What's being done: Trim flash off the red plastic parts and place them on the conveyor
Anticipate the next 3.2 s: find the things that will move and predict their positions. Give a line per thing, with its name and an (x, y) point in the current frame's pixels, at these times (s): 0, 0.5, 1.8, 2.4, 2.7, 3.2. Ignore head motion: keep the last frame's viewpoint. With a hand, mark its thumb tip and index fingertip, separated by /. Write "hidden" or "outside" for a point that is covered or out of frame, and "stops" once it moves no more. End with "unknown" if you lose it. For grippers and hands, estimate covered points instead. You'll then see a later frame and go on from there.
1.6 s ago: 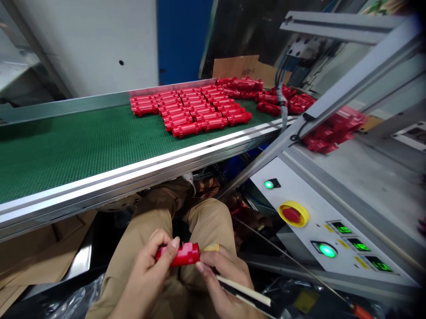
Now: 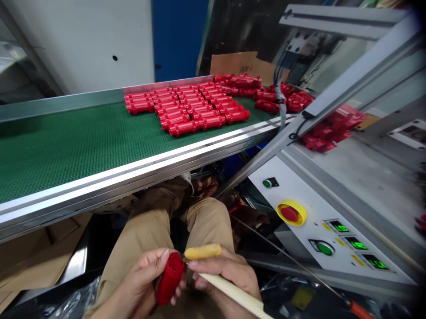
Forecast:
red plastic tube part: (170, 277) (168, 281) (170, 264) (171, 265) (172, 266) (168, 268)
cream-handled trimming knife: (228, 289) (225, 290) (215, 297) (217, 300) (224, 296) (232, 301)
left hand: (174, 247)/(184, 266) (174, 249)/(182, 271) (167, 256)/(171, 245) (167, 258)/(173, 246) (168, 257)/(173, 248) (169, 250)/(177, 247)
right hand: (198, 284)/(192, 267) (192, 282)/(187, 270) (190, 279)/(183, 269) (188, 279)/(182, 270) (192, 281)/(189, 271) (215, 308)/(202, 295)

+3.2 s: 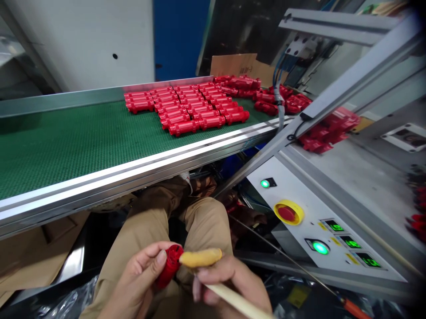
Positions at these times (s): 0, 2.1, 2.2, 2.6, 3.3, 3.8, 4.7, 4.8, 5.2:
red plastic tube part: (168, 267) (161, 284) (162, 278) (169, 256) (164, 250) stops
cream-handled trimming knife: (232, 298) (234, 277) (256, 291) (227, 298) (211, 312) (211, 311) (211, 308) (213, 308) (215, 308)
left hand: (169, 249)/(177, 246) (172, 245)/(177, 277) (168, 243)/(177, 268) (167, 251)/(167, 226) (162, 237)/(162, 222) (163, 237)/(163, 223) stops
right hand: (215, 305)/(201, 292) (215, 302)/(199, 302) (229, 310)/outside (182, 272)/(183, 290) (191, 304)/(183, 291) unknown

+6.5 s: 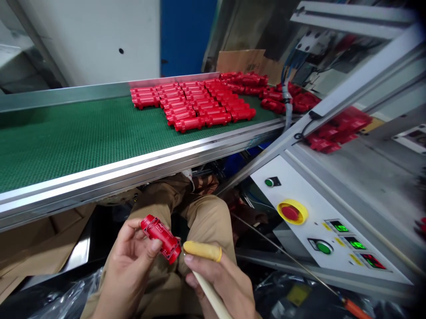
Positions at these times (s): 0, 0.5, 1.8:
cream-handled trimming knife: (209, 292) (206, 291) (243, 276)
right hand: (197, 276)/(183, 263) (194, 275)/(182, 262) (199, 260)/(194, 256)

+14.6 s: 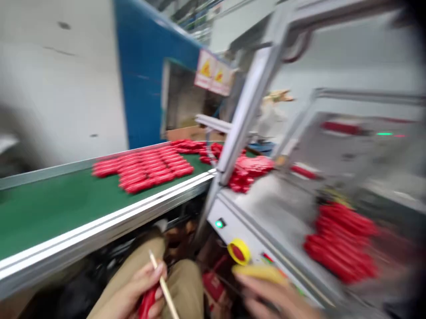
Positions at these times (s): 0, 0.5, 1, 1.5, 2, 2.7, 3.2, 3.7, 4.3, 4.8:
red plastic tube part: (148, 297) outside outside outside outside outside outside outside outside outside
cream-handled trimming knife: (164, 289) outside outside (118, 287) outside outside outside outside (133, 281) outside
left hand: (167, 261)/(161, 279) outside (50, 310)/outside outside/(69, 300) (47, 316)/(56, 290) outside/(47, 298) outside/(35, 303) outside/(32, 307) outside/(36, 305) outside/(44, 301)

